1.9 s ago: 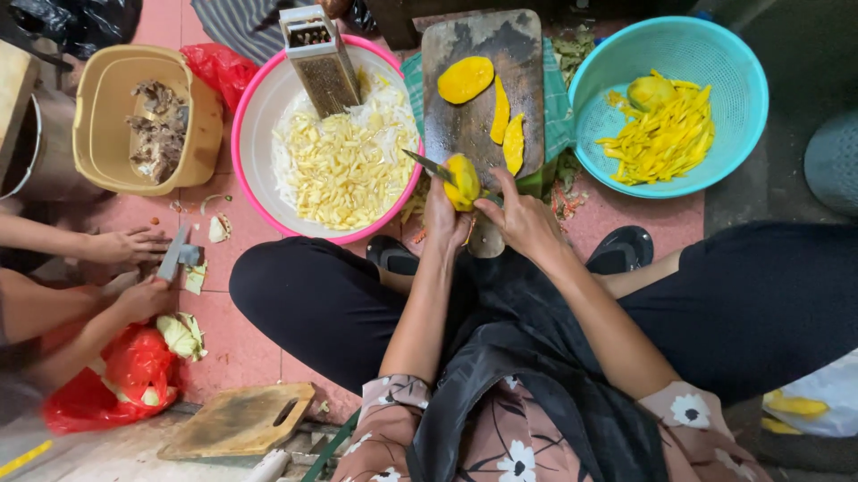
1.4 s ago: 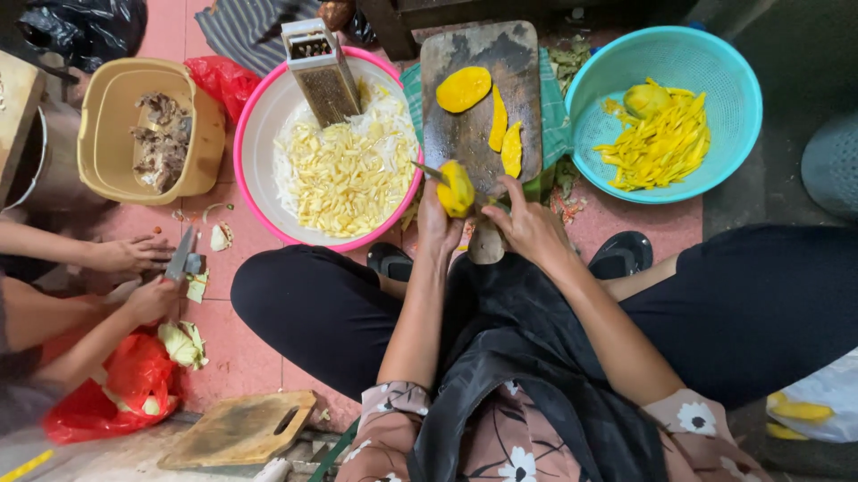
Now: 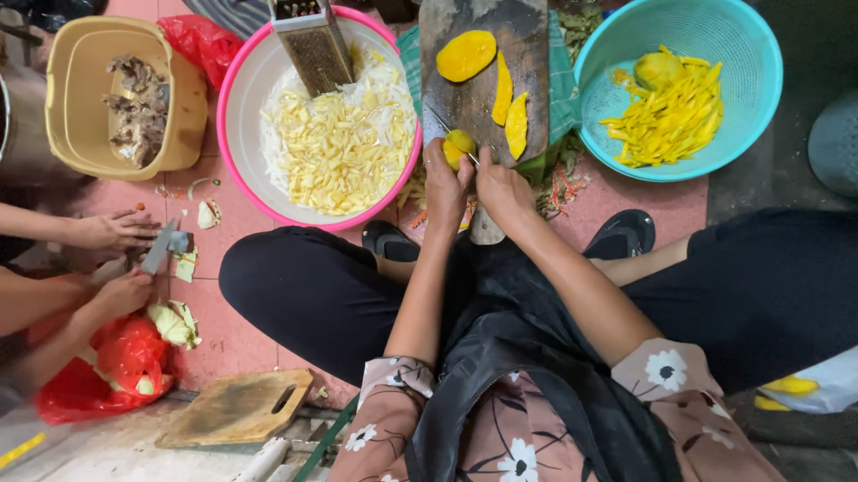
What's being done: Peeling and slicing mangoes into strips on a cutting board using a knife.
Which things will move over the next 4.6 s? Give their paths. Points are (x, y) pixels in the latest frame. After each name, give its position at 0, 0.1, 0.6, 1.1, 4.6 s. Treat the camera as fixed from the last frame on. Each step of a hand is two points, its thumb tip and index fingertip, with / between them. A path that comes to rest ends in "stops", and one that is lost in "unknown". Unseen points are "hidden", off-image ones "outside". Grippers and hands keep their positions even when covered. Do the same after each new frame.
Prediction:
white-handled kitchen knife: (460, 142) (471, 156) (475, 156) (511, 145) (503, 183)
left hand: (466, 159)/(443, 138) (465, 158)/(443, 137) (463, 160)/(441, 139) (462, 159)/(434, 139) (468, 139)/(467, 105)
right hand: (486, 168)/(487, 158) (490, 177)/(496, 164) (499, 182)/(505, 175) (520, 174)/(528, 169) outside

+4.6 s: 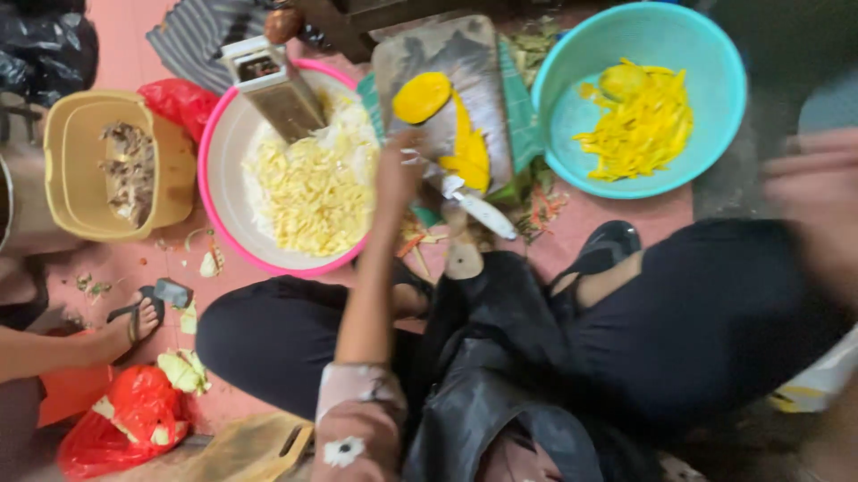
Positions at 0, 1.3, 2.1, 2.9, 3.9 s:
white-handled kitchen knife: (463, 198) (426, 180) (426, 175) (458, 215) (455, 199)
thick mango slice: (459, 167) (412, 172) (414, 176) (407, 175) (395, 172)
left hand: (424, 159)/(419, 127) (408, 176)/(402, 171) (415, 185)/(404, 169) (427, 181)/(403, 161) (425, 181)/(403, 161)
right hand: (793, 186)/(798, 145) (457, 226)/(455, 201) (442, 214)/(463, 209) (483, 257)/(499, 250) (482, 246)/(500, 245)

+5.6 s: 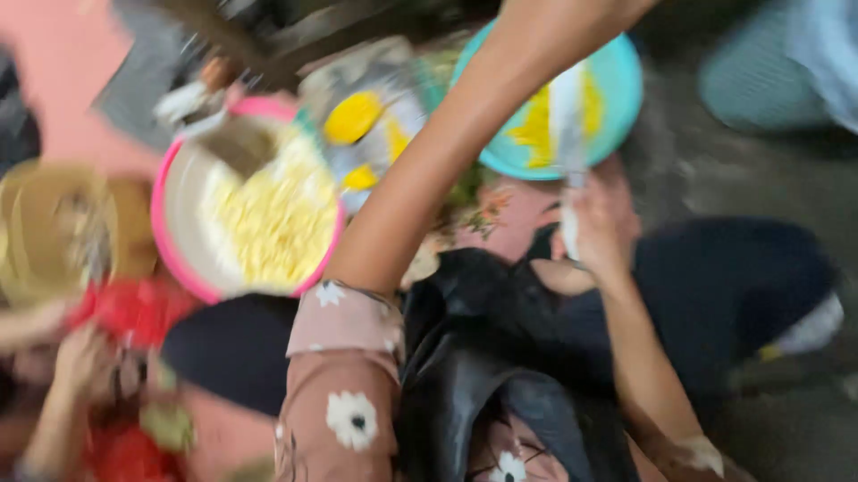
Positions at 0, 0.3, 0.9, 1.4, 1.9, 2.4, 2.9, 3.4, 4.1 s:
white-handled kitchen knife: (570, 154) (502, 170) (406, 125) (413, 211) (412, 218) (402, 211) stops
thick mango slice: (359, 178) (384, 192) (391, 207) (386, 209) (386, 207) (390, 202) (405, 219) (396, 210) (397, 207)
narrow pointed mango slice: (403, 168) (403, 168) (398, 147) (410, 148) stops
jagged-edged mango slice: (398, 143) (398, 143) (394, 177) (419, 170) stops
left hand: outside (379, 191)/(376, 172) (414, 213)/(396, 202) (407, 210)/(394, 197) (405, 208)/(392, 196) (406, 210)/(402, 203) (432, 230)/(408, 203) (420, 222)/(395, 201) (417, 223)/(406, 201)
right hand: (577, 192)/(589, 152) (503, 223)/(518, 199) (421, 160)/(427, 145) (446, 254)/(431, 222) (450, 265)/(425, 227) (434, 249)/(409, 213) (446, 240)/(424, 209) (449, 249)/(422, 211) (442, 243)/(418, 211)

